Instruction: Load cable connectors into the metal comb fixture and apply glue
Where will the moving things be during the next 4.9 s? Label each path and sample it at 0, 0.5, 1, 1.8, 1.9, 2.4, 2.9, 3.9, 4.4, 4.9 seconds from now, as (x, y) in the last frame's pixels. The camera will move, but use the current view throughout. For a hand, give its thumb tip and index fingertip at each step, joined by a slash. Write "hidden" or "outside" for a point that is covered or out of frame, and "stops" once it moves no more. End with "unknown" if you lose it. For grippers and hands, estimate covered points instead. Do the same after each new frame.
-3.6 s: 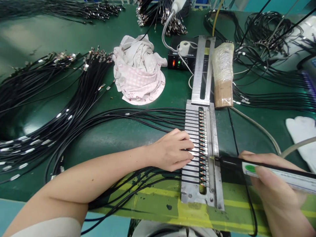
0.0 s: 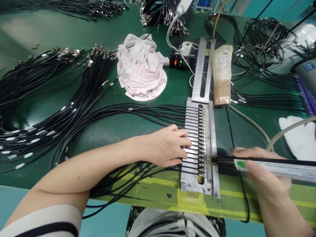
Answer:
black glue dispenser pen: (267, 166) (265, 166) (265, 167) (265, 168) (265, 169) (268, 172) (268, 172) (266, 173) (275, 176) (274, 178)
left hand: (182, 161)/(179, 159) (182, 160)/(179, 159) (182, 159)/(180, 159) (182, 159)/(180, 159) (181, 159)/(180, 159) (180, 161)/(186, 161) (180, 165)/(187, 164) (181, 164)/(187, 164) (182, 169)/(189, 165) (182, 176)/(187, 169)
right hand: (245, 162)/(239, 154) (244, 162)/(239, 155) (245, 163)/(239, 155) (244, 164)/(238, 156) (244, 164)/(238, 156) (250, 167)/(244, 159) (242, 166)/(238, 160) (242, 168)/(238, 163) (257, 172)/(248, 163) (243, 171)/(238, 168)

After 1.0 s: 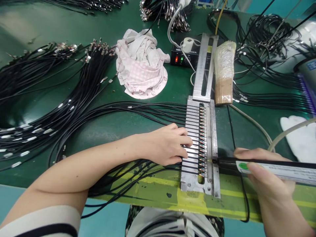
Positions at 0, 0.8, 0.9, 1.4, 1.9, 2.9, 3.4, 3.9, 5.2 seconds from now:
black glue dispenser pen: (268, 169) (268, 169) (268, 170) (271, 174) (272, 174) (270, 175) (279, 178) (278, 180) (268, 180)
left hand: (182, 158)/(180, 159) (182, 159)/(180, 158) (182, 159)/(181, 159) (180, 161)/(187, 160) (180, 165)/(187, 164) (181, 164)/(188, 163) (182, 169)/(190, 165) (182, 175)/(188, 168) (182, 169)/(188, 168)
right hand: (247, 164)/(241, 156) (246, 164)/(240, 156) (246, 164)/(240, 157) (252, 168)/(246, 160) (244, 166)/(240, 161) (244, 168)/(240, 164) (260, 173)/(251, 164) (245, 172)/(240, 169) (245, 175)/(239, 168)

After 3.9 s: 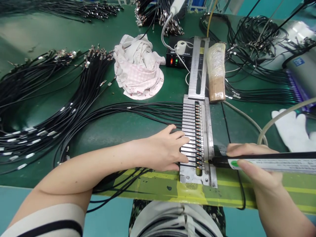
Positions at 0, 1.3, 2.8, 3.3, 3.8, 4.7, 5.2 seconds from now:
black glue dispenser pen: (263, 163) (254, 163) hidden (256, 166) (257, 164) outside outside
left hand: (180, 168)/(186, 162) (180, 162)/(186, 161) (179, 162)/(186, 162) (179, 162)/(186, 161) (180, 161)/(186, 162) (195, 149)/(207, 140) (236, 86)/(227, 61)

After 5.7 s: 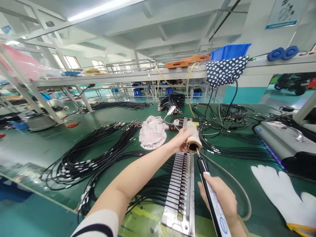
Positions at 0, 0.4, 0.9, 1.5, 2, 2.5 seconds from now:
black glue dispenser pen: (211, 196) (209, 192) (205, 170) (200, 158) stops
tape-wrapped cardboard sleeve: (196, 138) (195, 138) (197, 137) (198, 131) stops
right hand: (201, 183)/(203, 175) (202, 173)/(197, 165) (205, 161)/(199, 158) (206, 152)/(197, 148) (220, 197)/(210, 184) (196, 153)/(191, 154)

